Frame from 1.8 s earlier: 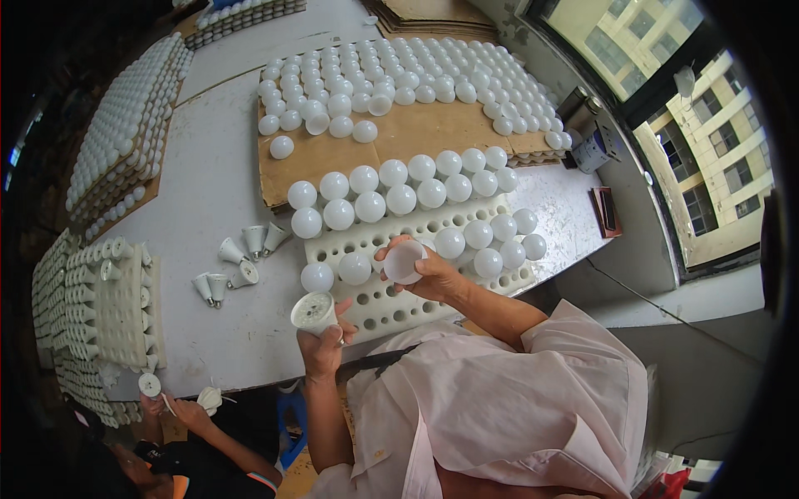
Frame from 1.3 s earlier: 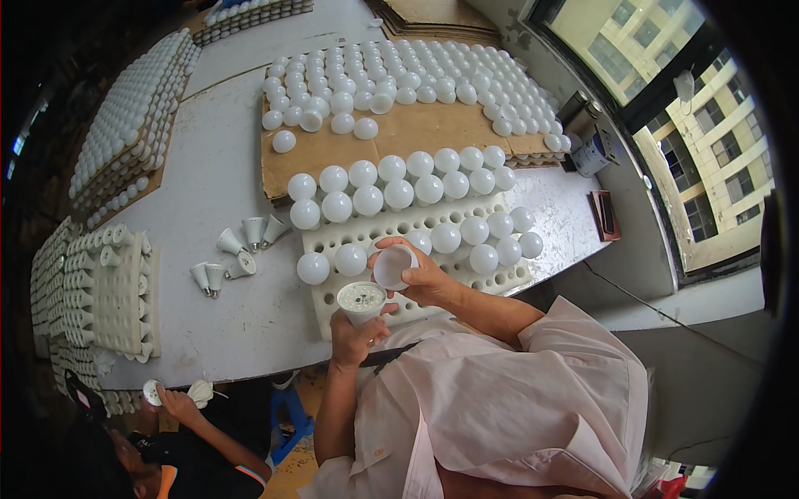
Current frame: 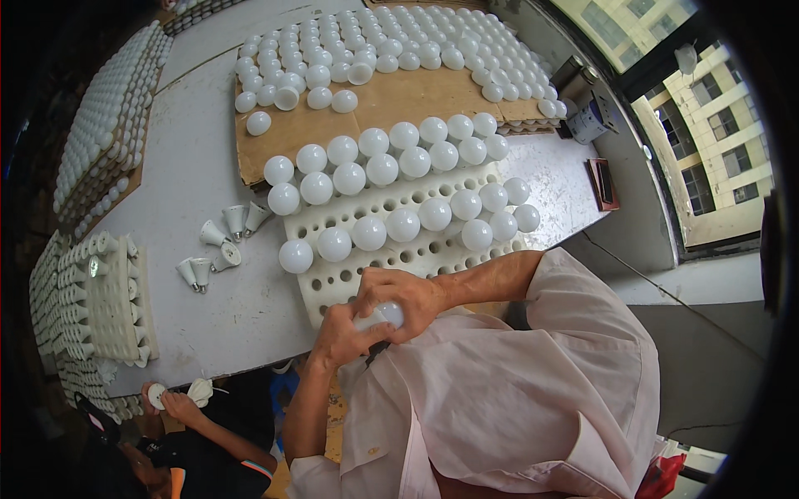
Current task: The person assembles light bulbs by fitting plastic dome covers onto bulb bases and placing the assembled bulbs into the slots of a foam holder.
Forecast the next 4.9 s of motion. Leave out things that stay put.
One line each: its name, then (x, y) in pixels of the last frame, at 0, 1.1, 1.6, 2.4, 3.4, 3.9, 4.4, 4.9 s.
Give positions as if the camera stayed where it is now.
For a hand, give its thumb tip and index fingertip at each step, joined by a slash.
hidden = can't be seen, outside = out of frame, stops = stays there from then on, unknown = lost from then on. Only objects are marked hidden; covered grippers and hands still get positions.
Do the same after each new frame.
white plastic dome cover: (390, 316) (446, 241) stops
white plastic dome cover: (345, 101) (345, 101) (345, 105) (375, 214) (383, 241) (386, 289) (417, 308) (414, 305)
white conical bulb base: (227, 256) (227, 256) (262, 252) (329, 247) (360, 274) (368, 296) (397, 309) (398, 304)
left hand: (393, 327)/(377, 321) (234, 282)/(220, 268) (272, 274)/(258, 265) (349, 277)/(353, 254) (363, 294)/(364, 275) (387, 315)/(375, 300) (409, 332)/(398, 312) (406, 322)/(400, 316)
right hand: (382, 327)/(367, 315) (411, 206)/(402, 184) (346, 118)/(347, 93) (391, 220)/(356, 196) (389, 273)/(360, 226) (390, 314)/(358, 277) (404, 330)/(392, 313) (403, 322)/(387, 310)

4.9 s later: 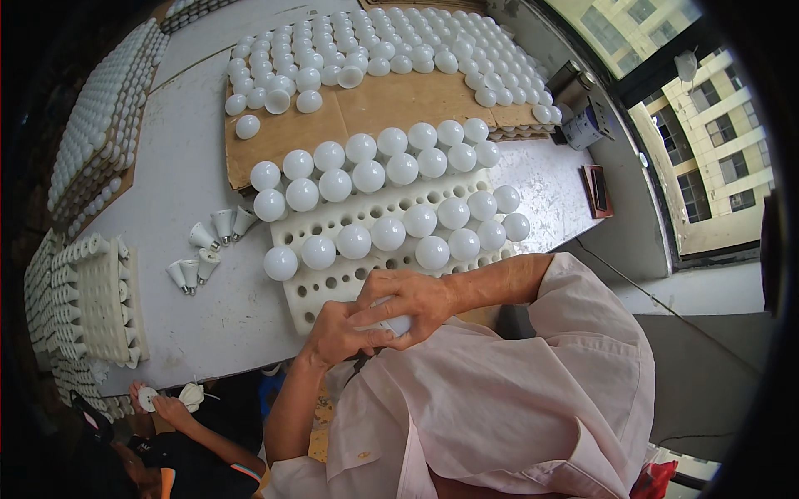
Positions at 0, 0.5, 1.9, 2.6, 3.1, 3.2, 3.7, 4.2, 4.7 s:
white plastic dome cover: (395, 319) (386, 296) (398, 263) stops
white plastic dome cover: hidden hidden hidden (346, 104) (358, 177) (358, 213) (364, 269) (361, 284) (360, 321)
white plastic dome cover: hidden hidden hidden (380, 117) (390, 103) stops
white conical bulb base: hidden hidden (219, 286) (220, 292) (252, 303) (282, 295) (329, 309) (333, 317) (338, 332)
left hand: (388, 336)/(382, 329) (368, 310)/(375, 307) (307, 320)/(300, 319) (228, 308)/(209, 292) (258, 309)/(249, 295) (295, 309)/(296, 284) (339, 326)/(344, 301) (344, 332)/(346, 313) (362, 343)/(356, 323)
right hand: (385, 336)/(368, 324) (385, 323)/(367, 291) (307, 72)/(313, 51) (341, 108)/(334, 94) (370, 182)/(350, 155) (371, 221)/(343, 190) (371, 293)/(340, 251) (368, 321)/(336, 270) (372, 344)/(330, 308)

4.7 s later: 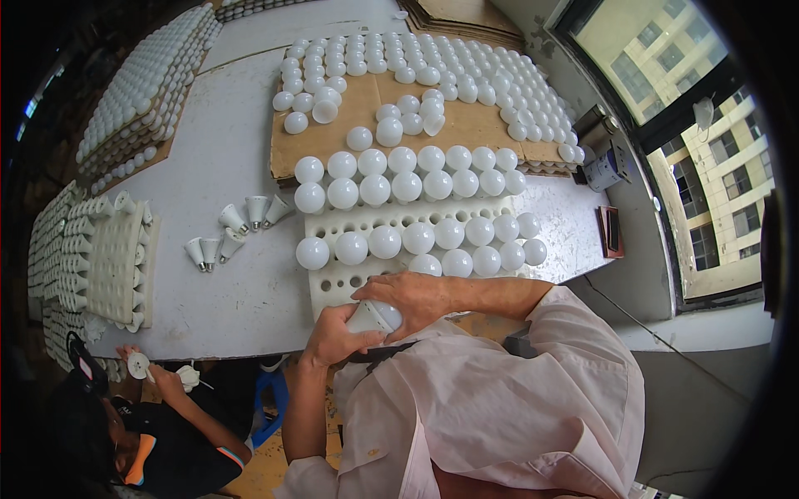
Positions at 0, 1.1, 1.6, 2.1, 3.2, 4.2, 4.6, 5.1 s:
white plastic dome cover: (385, 314) hidden (390, 275) stops
white plastic dome cover: (358, 138) (358, 138) (358, 138) (361, 144) (377, 254) (403, 340) (389, 324) (363, 289)
white conical bulb base: hidden (226, 266) (226, 266) (245, 280) (342, 290) (365, 342) (356, 330) (337, 298)
left hand: (383, 335)/(378, 318) (285, 303)/(283, 299) (232, 296)/(217, 275) (260, 299)/(243, 281) (353, 304)/(360, 283) (403, 369)/(384, 335) (394, 348)/(377, 332) (374, 312)/(335, 280)
right hand: (391, 339)/(357, 298) (394, 298)/(381, 283) (384, 181)/(383, 164) (367, 159)/(353, 138) (382, 273)/(358, 234) (393, 363)/(379, 346) (385, 346)/(363, 323) (368, 315)/(340, 265)

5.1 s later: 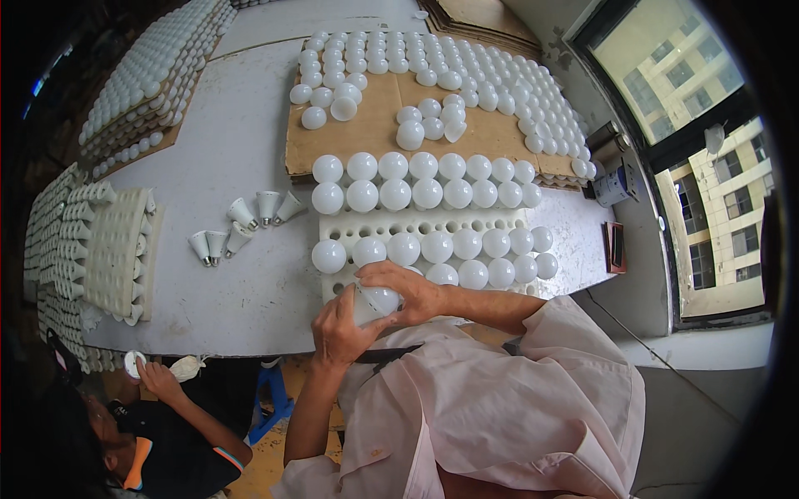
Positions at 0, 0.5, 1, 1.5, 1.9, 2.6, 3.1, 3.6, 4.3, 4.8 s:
white plastic dome cover: (382, 297) (381, 283) (370, 283) stops
white plastic dome cover: (409, 135) (409, 135) (409, 135) (418, 132) (427, 121) (402, 259) (401, 270) (388, 310) (395, 330) (394, 323)
white conical bulb base: (238, 238) (238, 238) (240, 239) (250, 246) (279, 279) (371, 297) (372, 304) (372, 319) (372, 343) (374, 334)
left hand: (391, 319)/(353, 286) (272, 292)/(257, 282) (250, 262)/(231, 245) (262, 260)/(250, 259) (292, 289)/(285, 275) (380, 317)/(377, 295) (376, 325)/(375, 303) (387, 332)/(380, 322) (385, 340)/(387, 335) (393, 330)/(379, 325)
right hand: (383, 322)/(362, 272) (395, 302)/(362, 278) (393, 205)/(385, 179) (417, 149)/(425, 124) (416, 138)/(430, 112) (411, 279)/(379, 238) (404, 303)/(379, 258) (390, 339)/(364, 292) (384, 348)/(373, 331) (384, 340)/(371, 322)

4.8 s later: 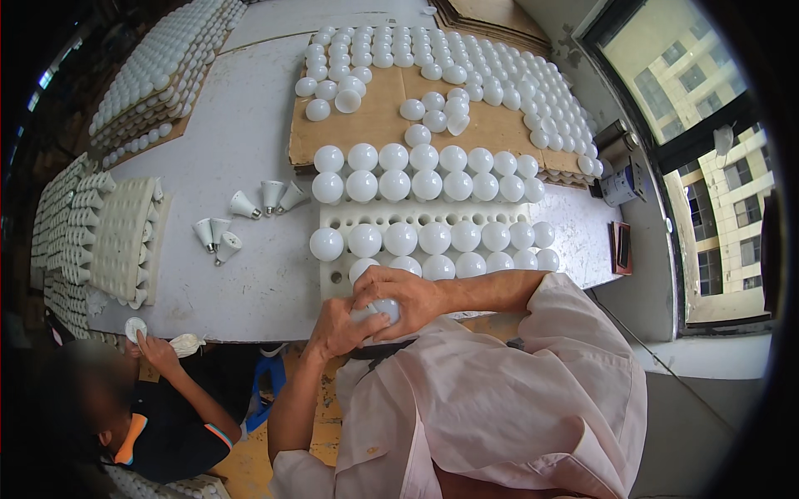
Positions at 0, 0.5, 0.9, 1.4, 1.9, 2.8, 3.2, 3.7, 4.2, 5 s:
white plastic dome cover: (386, 312) (391, 317) (370, 284) (348, 263) (328, 276) stops
white plastic dome cover: (417, 136) (417, 136) (417, 136) (417, 136) (417, 136) (438, 126) (410, 239) (400, 254) (385, 292) (402, 329)
white conical bulb base: (227, 246) (227, 246) (227, 246) (227, 246) (222, 242) (280, 240) (417, 224) (410, 272) (393, 285) (367, 330)
left hand: (385, 319)/(373, 314) (392, 326)/(379, 326) (343, 287)/(381, 296) (262, 294)/(273, 292) (238, 265)/(217, 251) (268, 279)/(267, 268) (365, 294)/(372, 277) (373, 305)/(377, 288) (380, 317)/(376, 304) (395, 345)/(385, 333)
right hand: (375, 329)/(361, 310) (385, 323)/(372, 313) (375, 318)/(341, 259) (351, 283)/(330, 248) (358, 279)/(332, 257) (428, 138)/(430, 111) (411, 267)/(394, 218) (402, 284)/(384, 234) (384, 324)/(365, 270) (389, 347)/(378, 333)

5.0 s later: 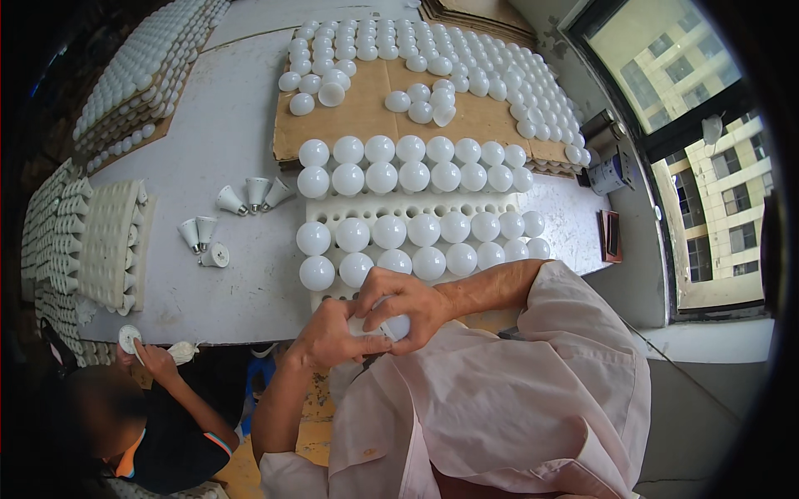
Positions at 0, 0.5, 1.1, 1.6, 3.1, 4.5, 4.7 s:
white plastic dome cover: (395, 324) (327, 310) stops
white plastic dome cover: (443, 115) (443, 115) (443, 115) (448, 124) (393, 271) (376, 286) hidden
white conical bulb base: (215, 256) (215, 256) (215, 256) (245, 290) (412, 294) hidden hidden
left hand: (389, 340)/(378, 329) (252, 276)/(250, 272) (216, 276)/(209, 260) (236, 289)/(218, 280) (366, 315)/(366, 299) (275, 274)/(278, 268) (255, 261)/(253, 257)
right hand: (383, 343)/(371, 330) (345, 324)/(313, 315) (372, 190)/(363, 165) (442, 134)/(450, 115) (388, 306)/(367, 254) (371, 302)/(359, 273) (369, 320)/(345, 314)

